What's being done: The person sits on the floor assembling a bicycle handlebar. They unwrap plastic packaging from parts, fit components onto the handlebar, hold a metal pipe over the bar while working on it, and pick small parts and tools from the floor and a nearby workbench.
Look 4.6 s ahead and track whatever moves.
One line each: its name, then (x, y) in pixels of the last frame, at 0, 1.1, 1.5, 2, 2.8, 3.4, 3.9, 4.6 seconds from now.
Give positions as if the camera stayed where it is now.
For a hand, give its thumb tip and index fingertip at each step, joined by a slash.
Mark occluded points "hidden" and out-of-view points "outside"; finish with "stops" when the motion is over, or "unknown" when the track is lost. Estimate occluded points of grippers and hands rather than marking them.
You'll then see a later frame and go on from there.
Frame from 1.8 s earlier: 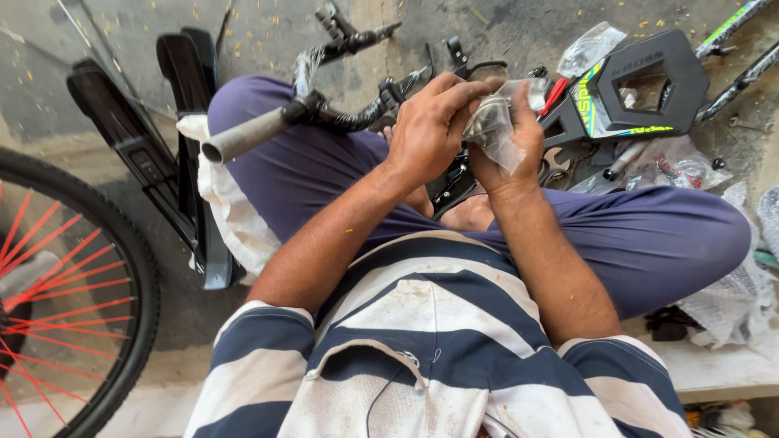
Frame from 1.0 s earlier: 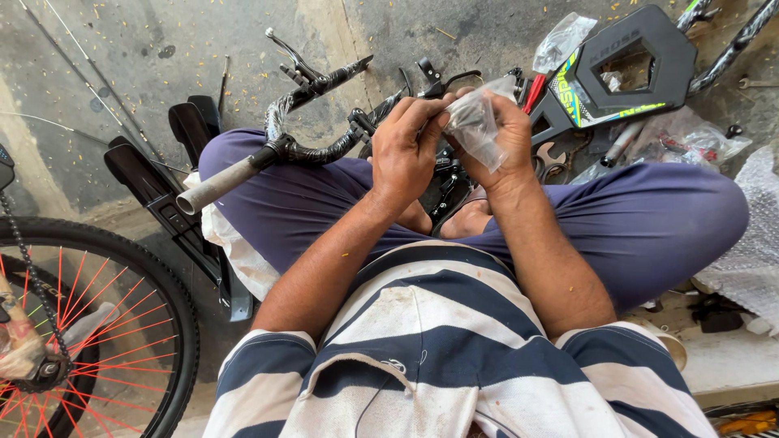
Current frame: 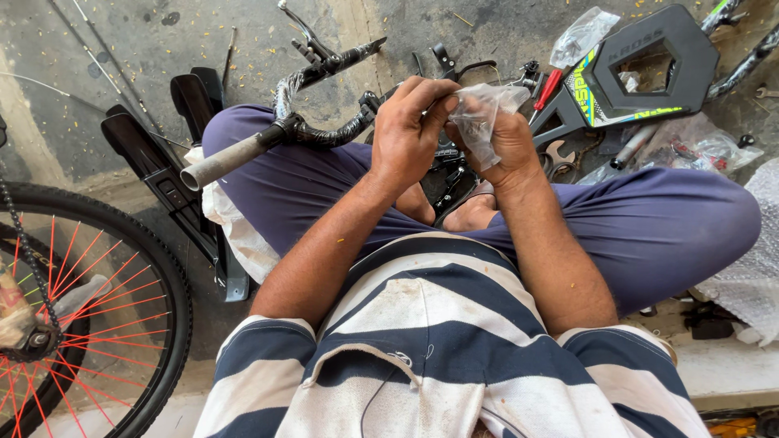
small clear plastic parts bag: (482, 118) (469, 108) (467, 113) (424, 89) (426, 120) (283, 182) (184, 225) hidden
left hand: (452, 100)/(453, 87) (437, 105)/(437, 88) (434, 105)/(432, 92) (384, 89)/(375, 86) (440, 114)/(435, 102) (457, 149)/(449, 134) (195, 210)/(194, 201) (268, 239)/(275, 224)
right hand: (478, 97)/(467, 94) (475, 102)/(460, 94) (480, 103)/(460, 93) (471, 103)/(463, 103) (476, 29)/(480, 32) (477, 71)/(485, 51) (354, 175)/(341, 158) (261, 271)/(258, 268)

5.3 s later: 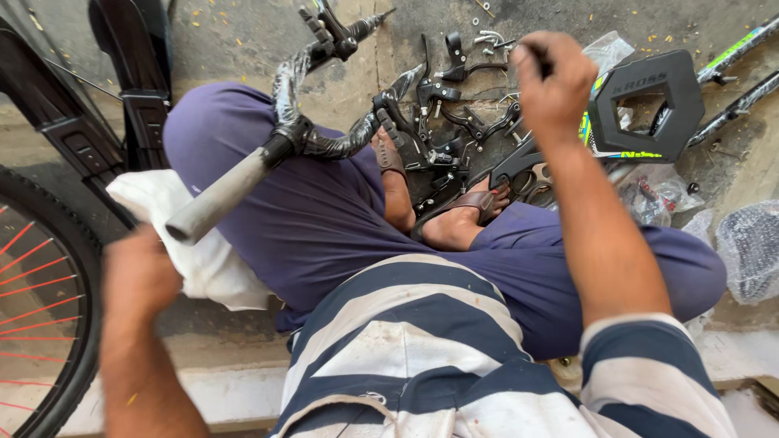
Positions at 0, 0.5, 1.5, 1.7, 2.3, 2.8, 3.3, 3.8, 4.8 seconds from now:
small silver bolt: hidden (481, 42) (431, 59) (439, 73) (452, 70) (457, 45) (380, 28) (384, 33) (386, 33)
left hand: (174, 241)/(171, 240) (409, 183)/(398, 170) (428, 72)/(426, 59) (436, 79)/(440, 61) (447, 68)/(453, 54) (460, 103)/(454, 85) (490, 145)/(478, 124) (489, 141)/(478, 123) (488, 136)/(473, 119)
right hand: (519, 51)/(521, 46) (480, 53)/(478, 54) (434, 71)/(436, 55) (440, 82)/(442, 71) (452, 87)/(458, 73) (456, 57)/(458, 38) (387, 28)/(377, 17) (389, 27)/(385, 20) (395, 35)/(386, 23)

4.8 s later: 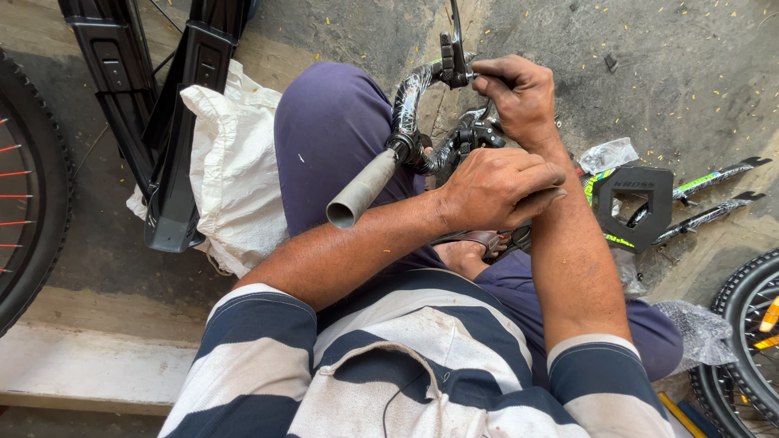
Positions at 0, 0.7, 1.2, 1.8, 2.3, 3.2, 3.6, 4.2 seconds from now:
wrapped bicycle fork with grey metal tube: (404, 146) (404, 146) (408, 141) (400, 141) (392, 139) (370, 145) (386, 134) (396, 122)
small silver bolt: hidden hidden hidden hidden hidden (553, 131) (536, 137) (521, 99)
left hand: (556, 201)/(549, 183) (557, 196)/(552, 179) (546, 184)/(551, 168) (511, 66)/(507, 43) (470, 78)/(474, 62) (465, 77)/(464, 66) (477, 73)/(491, 49) (520, 83)/(523, 70)
right hand: (478, 80)/(476, 68) (473, 65)/(480, 73) (470, 59)/(479, 69) (483, 56)/(480, 73) (541, 127)/(548, 118) (552, 124)/(555, 118) (534, 128)/(540, 127) (523, 104)/(528, 97)

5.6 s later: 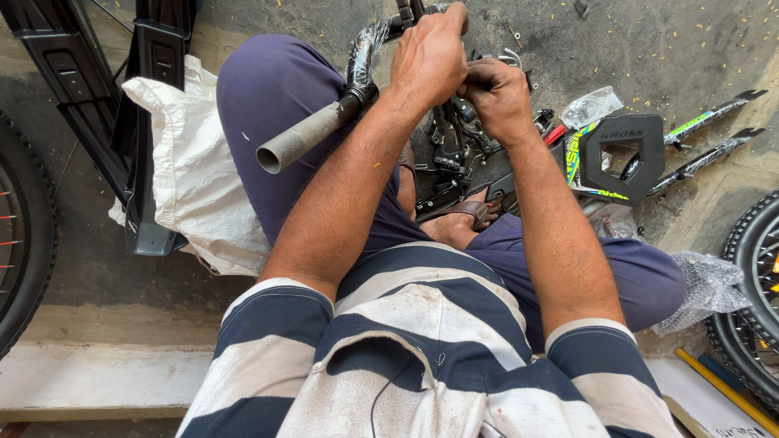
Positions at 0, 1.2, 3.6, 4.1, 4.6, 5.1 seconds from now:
wrapped bicycle fork with grey metal tube: (358, 97) (349, 98) (293, 15) (303, 14) (293, 10) (285, 8)
small silver bolt: (464, 85) (446, 86) hidden hidden hidden hidden
dirty brown rag: hidden hidden (463, 320) (507, 338) (596, 437) (596, 437)
crumpled grey plastic bag of parts: hidden hidden (448, 299) (448, 299) (448, 299) (437, 311)
left hand: (458, 33)/(461, 20) (459, 44)/(451, 22) (385, 32)/(371, 17) (387, 50)/(370, 34) (396, 28)/(376, 10) (392, 28)/(367, 19)
right hand: (456, 87)/(453, 75) (448, 83)/(445, 75) (523, 308)/(519, 315) (433, 294)/(435, 285) (428, 287)/(431, 290) (423, 272)/(439, 281)

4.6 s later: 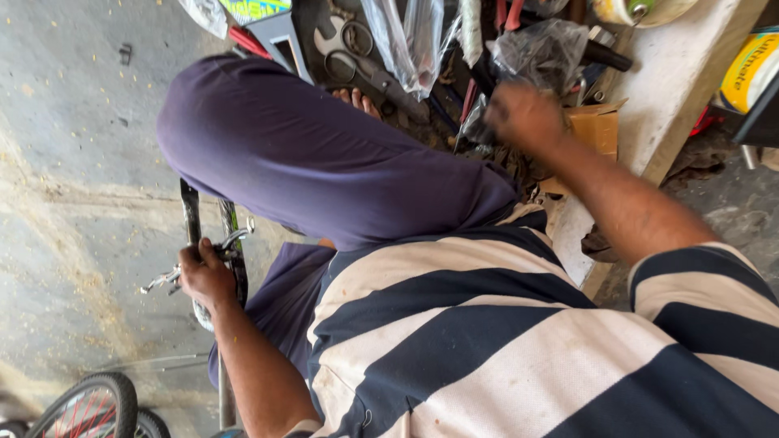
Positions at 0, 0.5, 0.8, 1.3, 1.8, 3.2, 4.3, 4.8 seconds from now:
wrapped bicycle fork with grey metal tube: (215, 310) (216, 314) (220, 313) (220, 310) (223, 311) (252, 261) (187, 410) (199, 388)
crumpled grey plastic bag of parts: (538, 56) (551, 76) (526, 107) (501, 118) (505, 123) hidden hidden hidden
silver L-shaped hex key: hidden hidden hidden hidden hidden (217, 192) (224, 205) (220, 221)
left hand: (204, 236)/(202, 247) (204, 242)/(212, 248) (208, 243)/(218, 248) (210, 243)/(220, 247) (212, 242)/(221, 247) (277, 222)/(270, 229) outside/(194, 409) (206, 424)/(212, 387)
right hand: (489, 118)/(499, 105) (466, 125)/(495, 84) (474, 168)/(480, 149) (492, 139)/(524, 81) (524, 66)/(533, 75) (222, 187)/(210, 184) (218, 201)/(214, 201) (219, 216)/(210, 221)

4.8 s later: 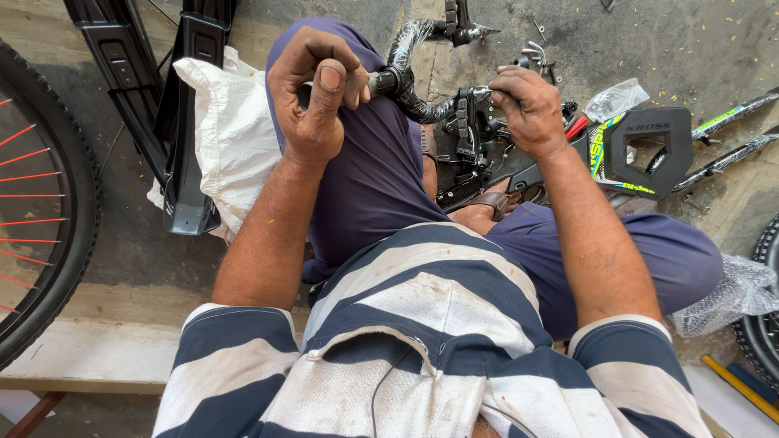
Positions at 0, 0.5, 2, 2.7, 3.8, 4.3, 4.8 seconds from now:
wrapped bicycle fork with grey metal tube: (396, 82) (388, 82) (389, 88) (390, 87) (390, 91) stops
silver L-shaped hex key: (489, 91) (487, 92) (496, 111) (492, 116) (498, 103) (492, 128) (499, 114)
left hand: (329, 75)/(350, 67) (319, 65)/(340, 71) (336, 47)/(352, 67) (339, 50)/(357, 67) (343, 53)/(358, 69) (342, 54)/(356, 73) (335, 55)/(351, 73)
right hand: (495, 93)/(496, 84) (488, 99)/(488, 94) (503, 74)/(503, 64) (486, 125)/(489, 108) (497, 118)/(492, 109) (478, 170)/(487, 145) (508, 92)/(505, 97)

